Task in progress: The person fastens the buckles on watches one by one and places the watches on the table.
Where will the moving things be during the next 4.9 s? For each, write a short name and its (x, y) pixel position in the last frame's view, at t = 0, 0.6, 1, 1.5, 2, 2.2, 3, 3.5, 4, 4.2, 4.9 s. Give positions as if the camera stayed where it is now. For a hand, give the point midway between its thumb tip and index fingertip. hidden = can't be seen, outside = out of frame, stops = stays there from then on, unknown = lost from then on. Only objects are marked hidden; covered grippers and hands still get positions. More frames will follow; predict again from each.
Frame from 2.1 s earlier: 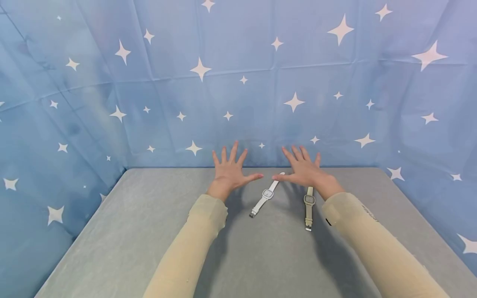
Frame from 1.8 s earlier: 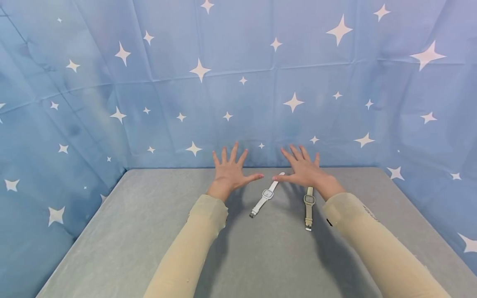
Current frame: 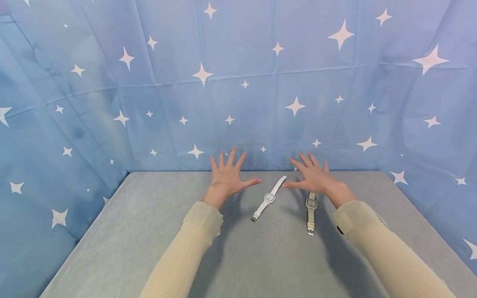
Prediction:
right hand: (292, 171) (295, 172) (297, 172) (301, 173) (304, 173) (305, 174) (309, 177) (311, 180) (312, 181) stops

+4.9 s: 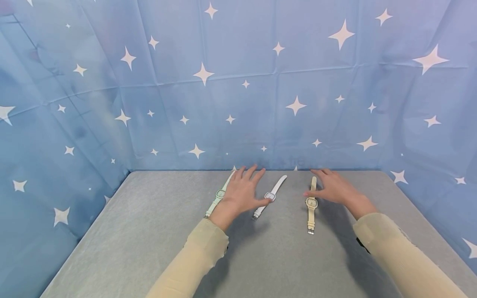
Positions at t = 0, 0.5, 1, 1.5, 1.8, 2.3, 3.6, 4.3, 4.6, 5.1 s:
left hand: (274, 185) (277, 187) (281, 190) (283, 194) (286, 197) (289, 202) (288, 207) stops
right hand: (314, 182) (315, 183) (316, 185) (316, 186) (317, 187) stops

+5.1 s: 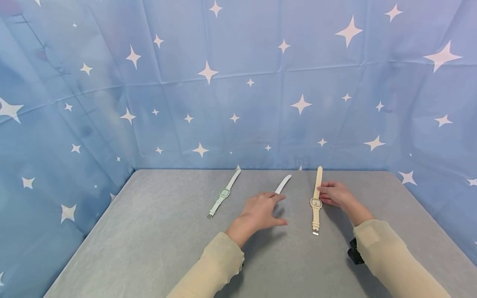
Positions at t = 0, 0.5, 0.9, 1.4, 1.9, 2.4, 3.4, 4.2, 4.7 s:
beige wristwatch: (316, 203) (316, 203) (315, 204) (316, 205) (317, 205) (316, 203) (304, 196) (293, 194) (287, 197)
left hand: (292, 210) (293, 212) (295, 212) (296, 214) (296, 216) (299, 219) (298, 215) (299, 209) (294, 206)
right hand: (325, 189) (325, 188) (325, 187) (325, 188) (327, 188) (325, 186) (314, 176) (303, 176) (297, 180)

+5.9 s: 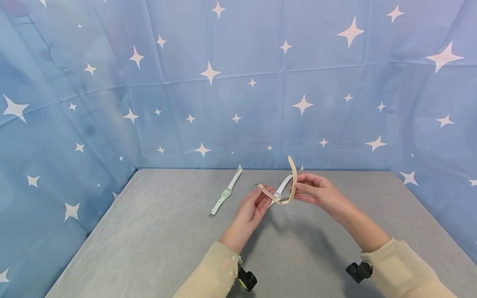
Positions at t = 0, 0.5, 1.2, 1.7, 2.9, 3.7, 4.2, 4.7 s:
beige wristwatch: (284, 201) (282, 197) (280, 197) (279, 198) (276, 203) (275, 204) (275, 206) (276, 209)
left hand: (271, 187) (262, 182) (257, 179) (256, 179) (260, 179) (269, 186) (272, 190) (275, 192)
right hand: (298, 184) (297, 181) (293, 183) (291, 183) (285, 191) (282, 196) stops

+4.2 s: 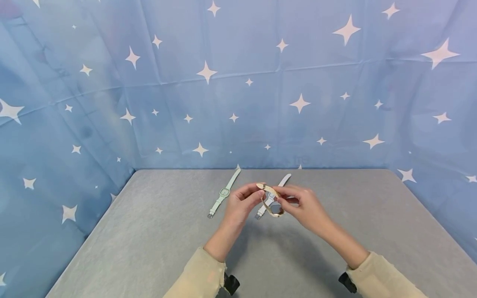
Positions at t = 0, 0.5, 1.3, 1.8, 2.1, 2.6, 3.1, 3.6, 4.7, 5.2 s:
beige wristwatch: (273, 205) (274, 208) (265, 211) (266, 203) stops
left hand: (270, 190) (272, 192) (278, 197) (280, 202) (280, 203) (279, 205) (275, 206) (272, 207) (276, 206) (278, 207)
right hand: (280, 196) (280, 197) (281, 196) (282, 203) (282, 204) (284, 204) (287, 203) (290, 202) (280, 201) (282, 204)

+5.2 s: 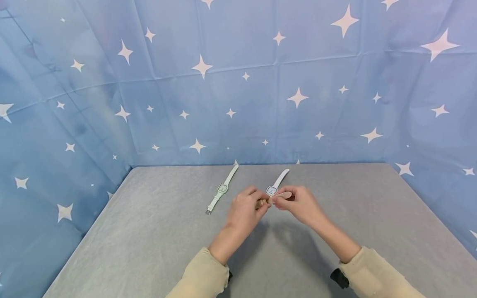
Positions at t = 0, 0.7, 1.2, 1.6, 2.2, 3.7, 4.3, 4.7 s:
beige wristwatch: (264, 201) (264, 203) (266, 205) (266, 206) (267, 207) (263, 211) stops

